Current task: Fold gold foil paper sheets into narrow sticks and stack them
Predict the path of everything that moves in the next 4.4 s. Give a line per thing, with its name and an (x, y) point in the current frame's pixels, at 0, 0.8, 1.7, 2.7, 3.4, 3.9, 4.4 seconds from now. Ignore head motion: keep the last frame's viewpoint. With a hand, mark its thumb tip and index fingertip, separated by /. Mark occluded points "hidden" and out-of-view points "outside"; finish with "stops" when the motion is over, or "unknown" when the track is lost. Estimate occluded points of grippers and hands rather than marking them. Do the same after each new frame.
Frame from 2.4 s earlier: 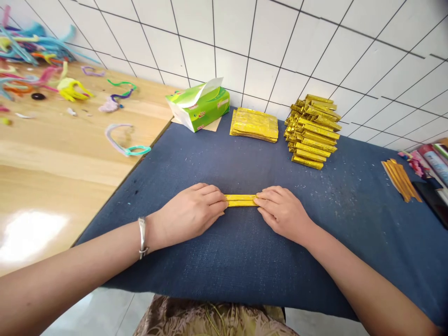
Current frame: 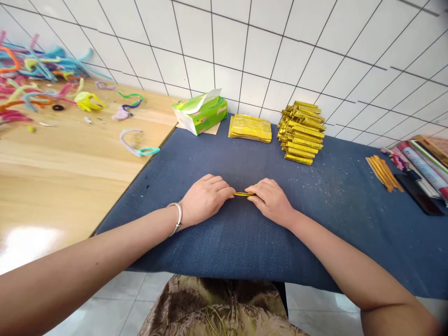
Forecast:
gold foil paper strip: (242, 194) (265, 185) (265, 187) (266, 184) (265, 189) (263, 189) (269, 181)
left hand: (233, 196)/(235, 194) (259, 184)/(258, 187) (263, 185)/(263, 186) (263, 184)/(263, 183) (263, 189)/(263, 189) (260, 190)/(260, 191) (256, 180)/(255, 185)
right hand: (250, 198)/(246, 192) (269, 189)/(267, 187) (267, 192)/(265, 186) (272, 189)/(266, 183) (268, 192)/(265, 191) (267, 193)/(265, 192) (276, 187)/(273, 181)

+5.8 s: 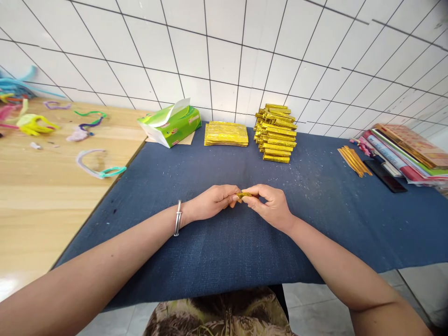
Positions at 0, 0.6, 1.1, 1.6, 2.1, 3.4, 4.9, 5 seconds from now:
gold foil paper strip: (244, 194) (246, 193) (244, 193) (239, 189) (240, 189) (240, 188) (239, 181) (238, 181)
left hand: (239, 197)/(235, 206) (240, 197)/(235, 206) (238, 197)/(236, 199) (228, 189)/(229, 192) (227, 189)/(236, 188) (228, 190)/(235, 190) (223, 180)/(226, 179) (223, 179)/(225, 178)
right hand: (246, 198)/(242, 195) (247, 197)/(243, 192) (246, 195)/(242, 194) (250, 192)/(247, 192) (247, 192)/(245, 190) (249, 193)/(244, 191) (252, 188)/(255, 189) (252, 188)/(256, 189)

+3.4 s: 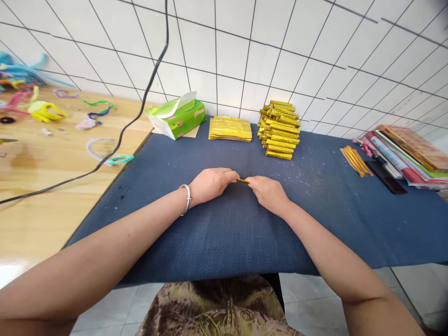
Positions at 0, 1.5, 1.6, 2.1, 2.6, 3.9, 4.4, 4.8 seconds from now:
left hand: (231, 181)/(238, 182) (227, 171)/(230, 171) (227, 171)/(229, 170) (225, 169)/(224, 169) (225, 170)/(221, 173) (224, 173)/(221, 174) (227, 177)/(226, 177) (229, 176)/(225, 179)
right hand: (251, 186)/(246, 184) (254, 181)/(257, 183) (255, 181)/(259, 183) (257, 181)/(257, 181) (256, 183)/(258, 186) (254, 184)/(259, 187) (253, 185)/(257, 187) (253, 184)/(254, 185)

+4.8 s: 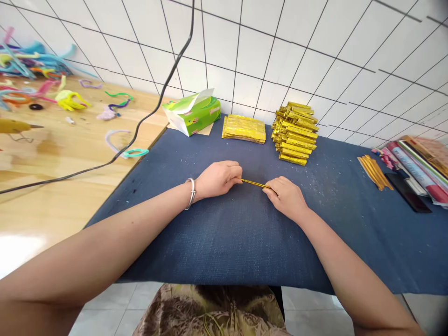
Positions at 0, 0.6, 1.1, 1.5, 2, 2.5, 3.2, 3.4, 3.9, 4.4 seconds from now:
left hand: (241, 180)/(237, 182) (244, 183)/(239, 184) (245, 187)/(243, 184) (250, 189)/(247, 189) (250, 188)/(248, 189) (254, 191)/(250, 194) (249, 182)/(248, 184) (249, 182)/(247, 185) (245, 176)/(244, 178) (244, 175)/(244, 176)
right hand: (265, 190)/(266, 190) (265, 191)/(267, 193) (265, 190)/(264, 189) (259, 192)/(256, 191) (259, 190)/(257, 191) (258, 192)/(254, 194) (264, 187)/(262, 188) (263, 187)/(262, 188) (268, 184)/(263, 182) (269, 182)/(265, 182)

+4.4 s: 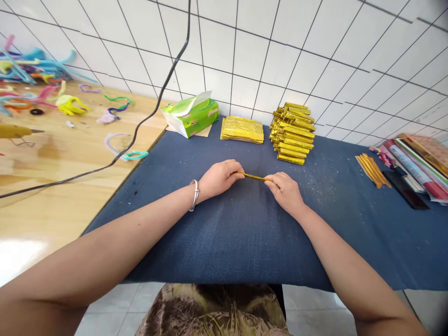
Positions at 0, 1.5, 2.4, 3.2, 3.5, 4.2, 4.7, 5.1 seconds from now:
left hand: (243, 175)/(242, 176) (240, 174)/(234, 177) (235, 170)/(233, 173) (238, 175)/(234, 177) (239, 177)/(235, 178) (244, 182)/(241, 184) (246, 182)/(246, 184) (241, 177)/(242, 179)
right hand: (267, 182)/(263, 181) (271, 182)/(271, 187) (270, 183)/(270, 188) (265, 186)/(264, 185) (266, 185)/(266, 189) (261, 189)/(259, 187) (262, 189)/(261, 190) (266, 186)/(261, 184)

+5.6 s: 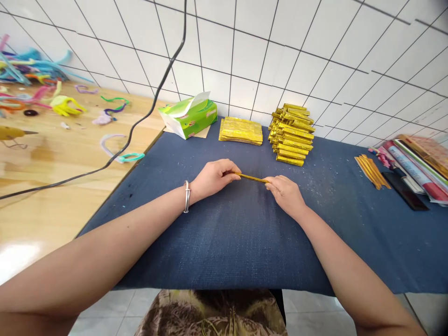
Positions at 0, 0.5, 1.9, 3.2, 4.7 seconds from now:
gold foil paper strip: (252, 177) (252, 177) (252, 183) (253, 188) (253, 181)
left hand: (239, 176)/(240, 176) (237, 175)/(236, 176) (240, 180)/(240, 182) (248, 186)/(246, 189) (239, 178)/(240, 179)
right hand: (267, 185)/(262, 182) (268, 184)/(266, 183) (263, 190)/(265, 191) (258, 191)/(257, 192) (268, 188)/(261, 183)

